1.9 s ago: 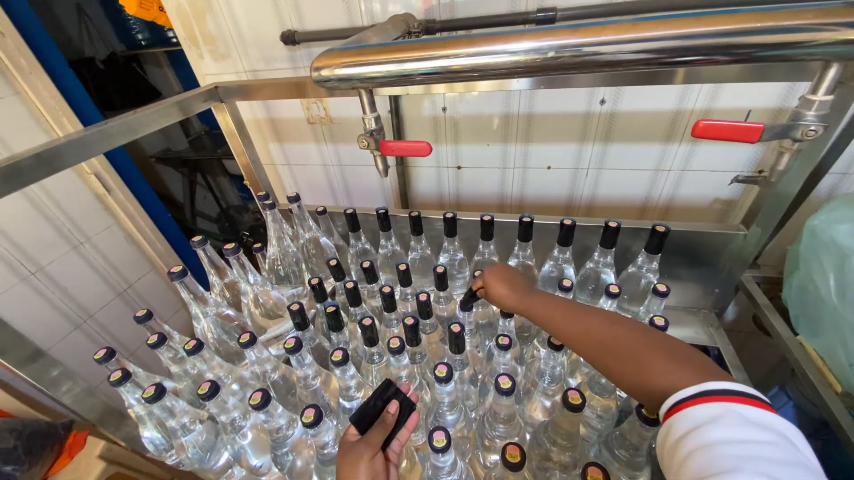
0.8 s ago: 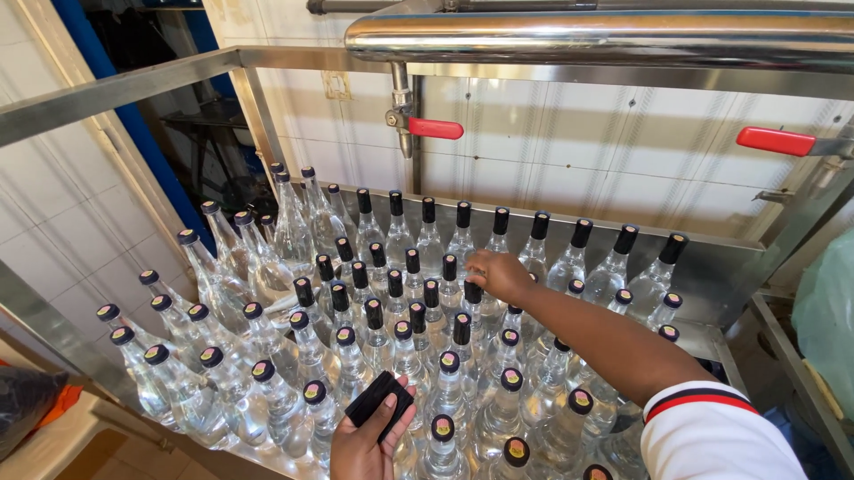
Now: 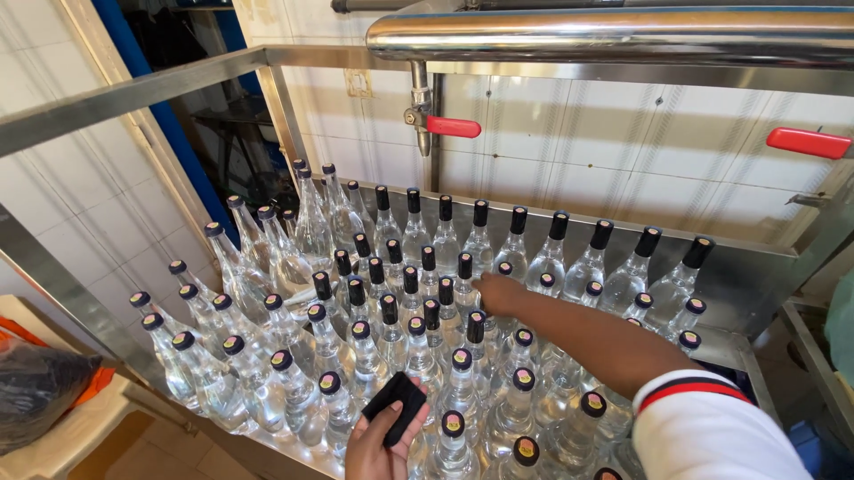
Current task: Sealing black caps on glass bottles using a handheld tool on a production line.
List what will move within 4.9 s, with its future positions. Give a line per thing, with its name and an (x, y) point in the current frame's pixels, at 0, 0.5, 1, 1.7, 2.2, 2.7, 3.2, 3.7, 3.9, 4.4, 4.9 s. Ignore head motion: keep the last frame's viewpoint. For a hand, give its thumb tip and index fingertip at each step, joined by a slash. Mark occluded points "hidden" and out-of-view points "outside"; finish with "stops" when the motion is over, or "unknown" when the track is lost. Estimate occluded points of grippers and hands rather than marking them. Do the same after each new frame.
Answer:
stack of black shrink sleeves: (394, 407) (475, 455) outside (427, 465) (447, 434) (438, 445) (437, 450) (427, 450) (421, 435) (482, 479) outside
black shrink sleeve: hidden hidden outside (533, 462) (521, 273) (507, 267) (499, 281) (498, 283) (508, 280) stops
left hand: (394, 400)/(397, 387) (492, 457)/(498, 443) outside (439, 473)/(449, 452) (459, 424)/(464, 412) (456, 448)/(459, 427) (455, 450)/(455, 431) (444, 447)/(445, 430) (436, 432)/(427, 421) outside/(508, 463) outside
right hand: (490, 300)/(470, 283) (504, 477)/(526, 474) outside outside/(547, 472) (529, 272)/(527, 273) (509, 248)/(502, 253) (499, 289)/(499, 274) (503, 288)/(497, 286) (486, 262)/(484, 235) outside outside

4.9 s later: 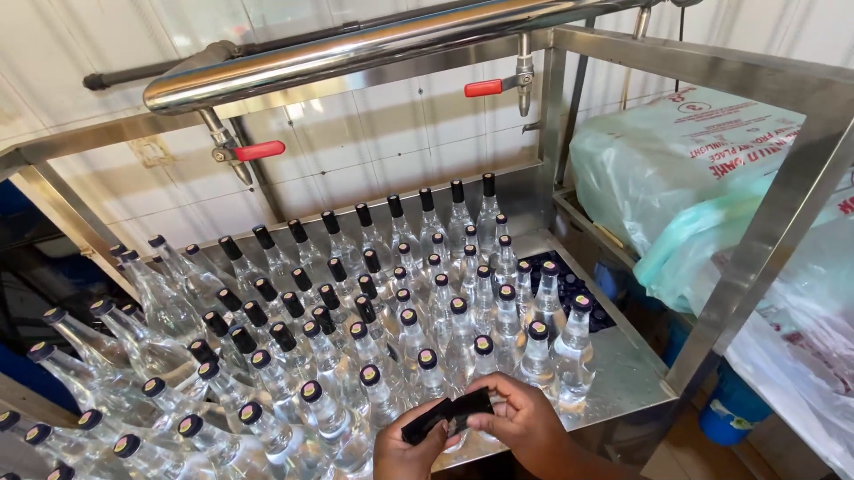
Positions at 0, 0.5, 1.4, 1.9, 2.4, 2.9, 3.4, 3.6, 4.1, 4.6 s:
stack of black shrink sleeves: (426, 421) (418, 433) (395, 373) (387, 376) (395, 370) (397, 368) (384, 371) (383, 371) (378, 375) (374, 379)
black shrink sleeve: (470, 404) (455, 411) (427, 346) (412, 289) (396, 290) (396, 306) (405, 301) stops
black shrink sleeve: hidden hidden hidden hidden hidden hidden hidden hidden (406, 329) (407, 267)
left hand: (446, 422)/(445, 402) (434, 438)/(435, 407) (412, 368)/(407, 349) (393, 367)/(395, 364) (392, 366)/(394, 366) (396, 363)/(397, 364) (386, 364)/(386, 373) (389, 359)/(390, 361) (393, 366)/(385, 360) (385, 370)/(377, 365)
right hand: (468, 416)/(469, 398) (465, 402)/(479, 402) (451, 344)/(462, 349) (419, 281)/(412, 279) (397, 296)/(372, 288) (403, 322)/(400, 309) (373, 303)/(373, 304) (399, 345)/(397, 332) (406, 326)/(401, 315) (417, 260)/(404, 263)

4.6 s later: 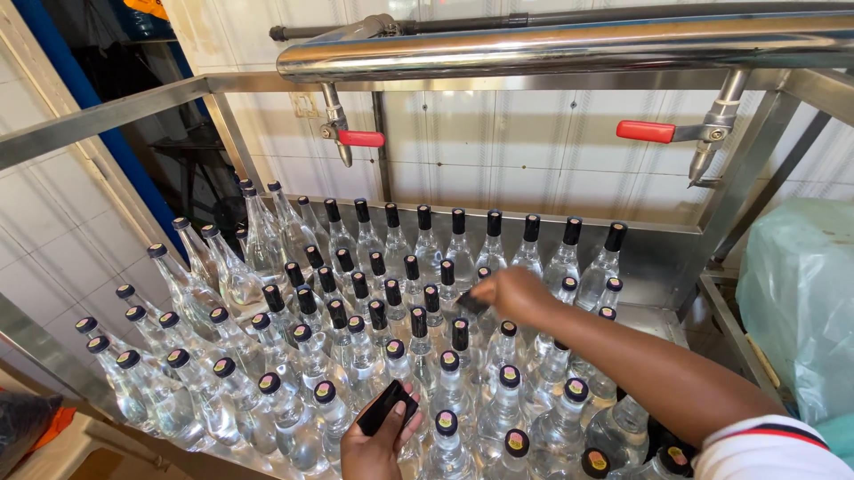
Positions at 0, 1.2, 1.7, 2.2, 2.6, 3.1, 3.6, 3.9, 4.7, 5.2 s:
stack of black shrink sleeves: (387, 408) (393, 414) (390, 418) (391, 420) (391, 420) (384, 422) (413, 421) (452, 459) outside (422, 423)
black shrink sleeve: hidden hidden hidden hidden hidden hidden hidden hidden outside (516, 289)
left hand: (401, 405)/(398, 393) (405, 408)/(404, 400) (404, 411)/(401, 401) (404, 412)/(402, 399) (404, 412)/(403, 399) (398, 413)/(399, 403) (430, 418)/(425, 407) (482, 474)/(483, 463) outside (429, 419)/(444, 420)
right hand: (487, 299)/(472, 295) (460, 281)/(462, 282) (465, 304)/(453, 272) (459, 313)/(457, 273) (471, 302)/(466, 308) (473, 310)/(462, 309) (453, 349)/(446, 333) outside/(486, 471) outside (527, 289)/(522, 281)

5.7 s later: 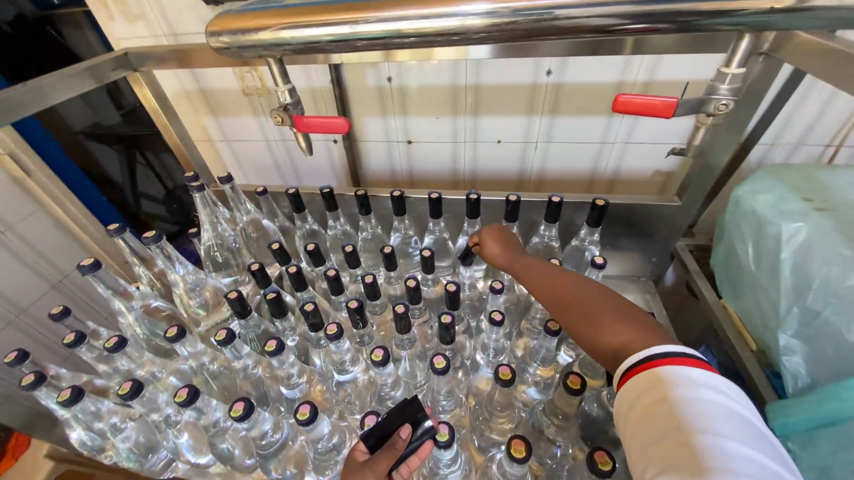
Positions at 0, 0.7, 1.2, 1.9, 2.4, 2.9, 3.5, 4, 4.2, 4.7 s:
stack of black shrink sleeves: (398, 428) (403, 435) (395, 438) (388, 443) (386, 441) (388, 431) (486, 452) (550, 435) (586, 428) (611, 414)
black shrink sleeve: (468, 253) (463, 260) (458, 259) (457, 261) (462, 270) (468, 265) stops
left hand: (404, 424)/(413, 418) (409, 429)/(418, 423) (403, 430)/(412, 426) (393, 435)/(403, 429) (392, 433)/(400, 429) (398, 429)/(381, 418) (498, 455)/(495, 443) (568, 432)/(564, 433) (601, 433)/(589, 413) (633, 421)/(624, 398)
right hand: (471, 247)/(467, 247) (457, 262)/(466, 260) (469, 261)/(465, 263) (459, 278)/(455, 253) (462, 273)/(460, 273) (480, 267)/(462, 235) outside (706, 431)/(691, 417) (701, 414)/(696, 390) (651, 410)/(652, 425)

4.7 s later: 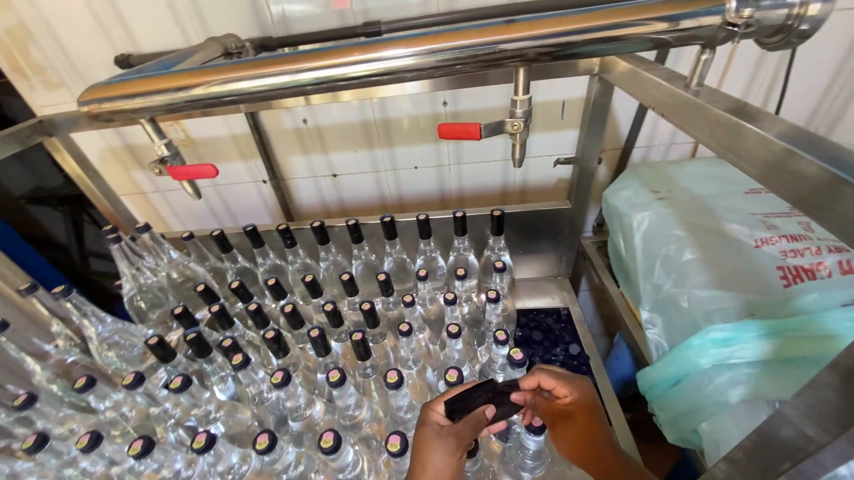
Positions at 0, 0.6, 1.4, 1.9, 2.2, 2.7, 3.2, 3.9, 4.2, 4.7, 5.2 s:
stack of black shrink sleeves: (479, 401) (434, 392) (332, 374) (329, 383) (330, 383) (329, 384) (330, 379) (326, 377) (321, 379) (323, 384) (316, 387)
black shrink sleeve: hidden (465, 386) (420, 323) (401, 323) (409, 330) (409, 344) (407, 341) (404, 338) stops
black shrink sleeve: hidden hidden hidden hidden hidden hidden hidden (362, 349) (414, 294) (405, 294) (420, 288)
left hand: (492, 404)/(494, 386) (445, 397)/(456, 374) (326, 375)/(342, 369) (321, 384)/(336, 371) (322, 382)/(331, 377) (325, 380)/(319, 393) (334, 379)/(340, 370) (331, 378)/(330, 370) (323, 379)/(331, 379) (327, 383)/(330, 379) (318, 388)/(322, 385)
right hand: (512, 392)/(518, 406) (471, 380)/(486, 380) (433, 320)/(428, 311) (398, 306)/(392, 297) (417, 343)/(405, 335) (415, 353)/(412, 344) (344, 360)/(352, 359) (388, 327)/(377, 335) (426, 293)/(421, 285) (405, 287)/(402, 285) (432, 281)/(428, 277)

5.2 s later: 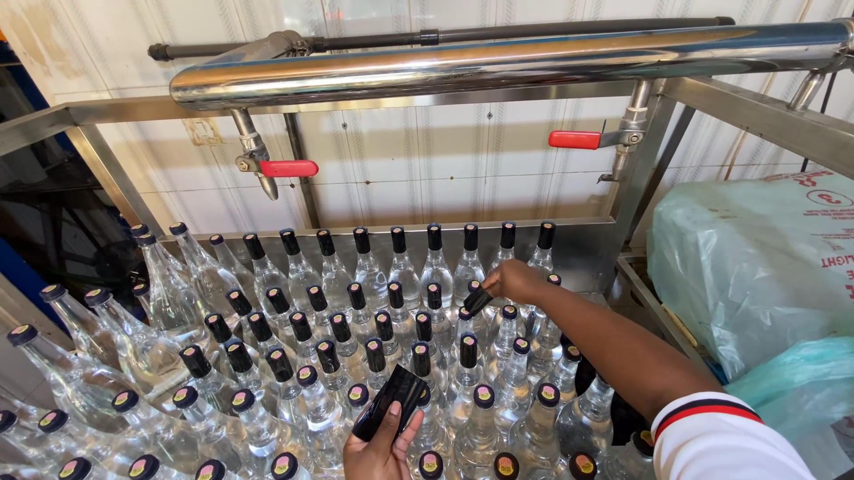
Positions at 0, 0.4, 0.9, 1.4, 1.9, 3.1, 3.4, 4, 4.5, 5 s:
stack of black shrink sleeves: (390, 404) (392, 407) (391, 411) (393, 411) (419, 407) (432, 407) (431, 402) (425, 390) (445, 376) (446, 376)
black shrink sleeve: (476, 300) (466, 307) (463, 317) (465, 323) (472, 318) stops
black shrink sleeve: hidden hidden hidden hidden hidden (474, 390) (473, 384) (487, 340) (483, 280) (474, 283)
left hand: (395, 405)/(394, 403) (396, 408)/(393, 405) (394, 413)/(391, 409) (400, 411)/(398, 411) (428, 400)/(426, 392) (449, 402)/(442, 378) (445, 396)/(439, 374) (439, 389)/(430, 367) (435, 372)/(444, 361) (435, 373)/(440, 368)
right hand: (488, 293)/(482, 288) (465, 297)/(462, 291) (468, 324)/(463, 323) (468, 328)/(456, 323) (440, 387)/(447, 374) (490, 379)/(490, 378) (495, 381)/(489, 376) (513, 324)/(493, 333) (495, 276)/(490, 279) (471, 297)/(459, 280)

